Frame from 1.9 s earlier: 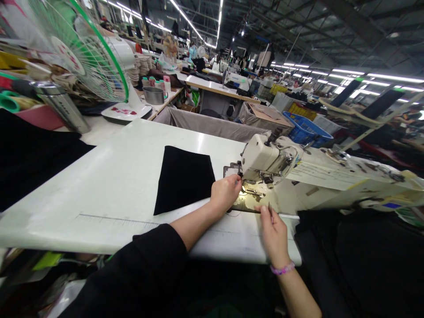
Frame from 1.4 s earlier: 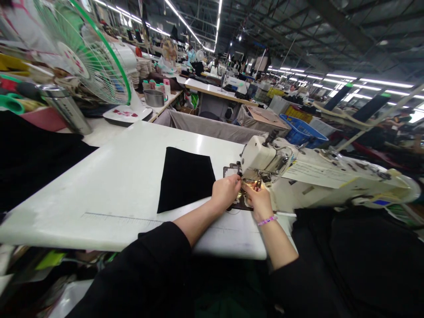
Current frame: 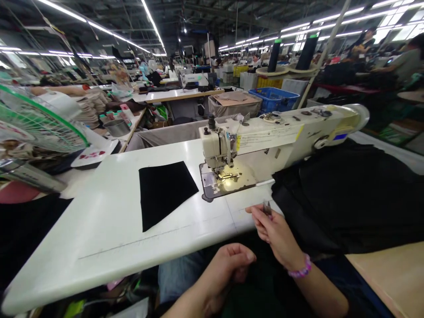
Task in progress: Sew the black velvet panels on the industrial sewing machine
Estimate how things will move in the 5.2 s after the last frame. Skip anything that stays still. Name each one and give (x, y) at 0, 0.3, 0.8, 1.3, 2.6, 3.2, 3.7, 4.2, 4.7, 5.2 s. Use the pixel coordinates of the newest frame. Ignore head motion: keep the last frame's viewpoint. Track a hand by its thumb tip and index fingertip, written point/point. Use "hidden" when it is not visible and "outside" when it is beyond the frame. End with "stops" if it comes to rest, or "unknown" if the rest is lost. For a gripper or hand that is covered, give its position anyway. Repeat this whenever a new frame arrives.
pink thread snips: (267, 209) (264, 221) (255, 217) hidden (257, 202) (266, 197) (261, 202) (246, 183) (235, 171) (232, 173)
black sewing thread: (233, 221) (230, 211) (226, 205) (226, 205) (216, 204) (234, 212) (233, 209) (225, 182) (222, 177) hidden
left hand: (256, 254)/(252, 262) (243, 222)/(242, 234) (235, 212)/(234, 219) (236, 214)/(236, 222) (216, 188)/(214, 192) (281, 259)/(271, 260) (250, 232)/(249, 237) (208, 178)/(207, 182) (209, 178)/(212, 182) (208, 175)/(212, 181)
right hand: (252, 209)/(247, 213) (243, 224)/(241, 223) (254, 201)/(238, 203) (238, 211)/(235, 212) (244, 200)/(244, 203) (252, 196)/(254, 200) (255, 195)/(250, 194) (242, 183)/(238, 186) (230, 170)/(230, 174) (223, 173)/(228, 179)

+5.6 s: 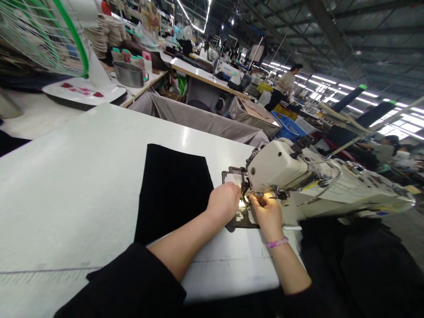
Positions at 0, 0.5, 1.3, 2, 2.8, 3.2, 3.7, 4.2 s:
pink thread snips: (262, 201) (261, 202) (262, 205) (258, 202) (254, 200) (270, 208) hidden hidden
black sewing thread: hidden hidden hidden hidden hidden (249, 202) (278, 232) (278, 254)
left hand: (237, 192)/(237, 200) (237, 193)/(237, 200) (237, 194)/(237, 201) (238, 193)/(237, 201) (239, 193)/(238, 200) (237, 197)/(240, 199) (239, 197)/(242, 196) (245, 202)/(245, 201)
right hand: (251, 195)/(252, 203) (251, 194)/(254, 206) (251, 199)/(250, 201) (247, 196)/(255, 210) (247, 196)/(252, 209) (264, 206)/(263, 207) (323, 255)/(320, 263) (329, 309)/(325, 316)

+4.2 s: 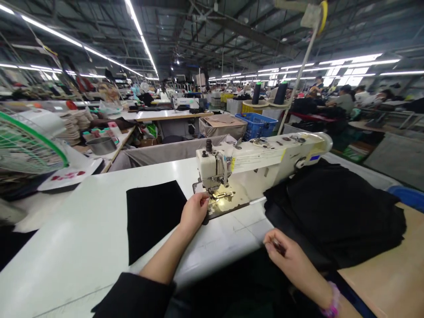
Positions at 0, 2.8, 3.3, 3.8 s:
stack of black velvet panels: (335, 210) hidden outside outside
white marking pen: (258, 201) (258, 201) (267, 207) (305, 199)

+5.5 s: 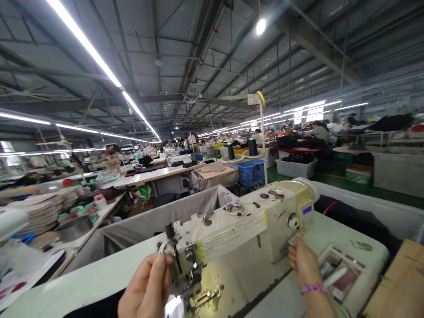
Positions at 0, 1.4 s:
industrial sewing machine head: (242, 238) (244, 202)
right hand: (295, 231)/(297, 249) (277, 200)/(283, 207)

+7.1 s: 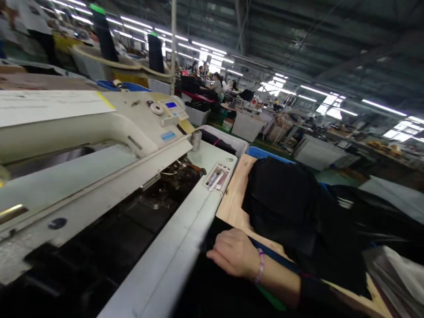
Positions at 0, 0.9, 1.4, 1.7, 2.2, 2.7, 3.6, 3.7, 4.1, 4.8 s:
right hand: (209, 257)/(217, 260) outside outside outside outside unknown

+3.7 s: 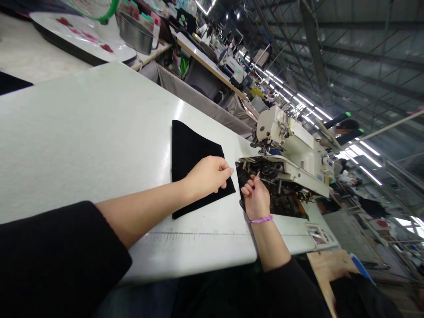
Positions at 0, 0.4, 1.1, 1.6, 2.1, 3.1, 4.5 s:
left hand: (233, 172)/(229, 180) (233, 174)/(228, 182) (234, 177)/(229, 185) (234, 179)/(228, 187) (234, 180)/(228, 188) stops

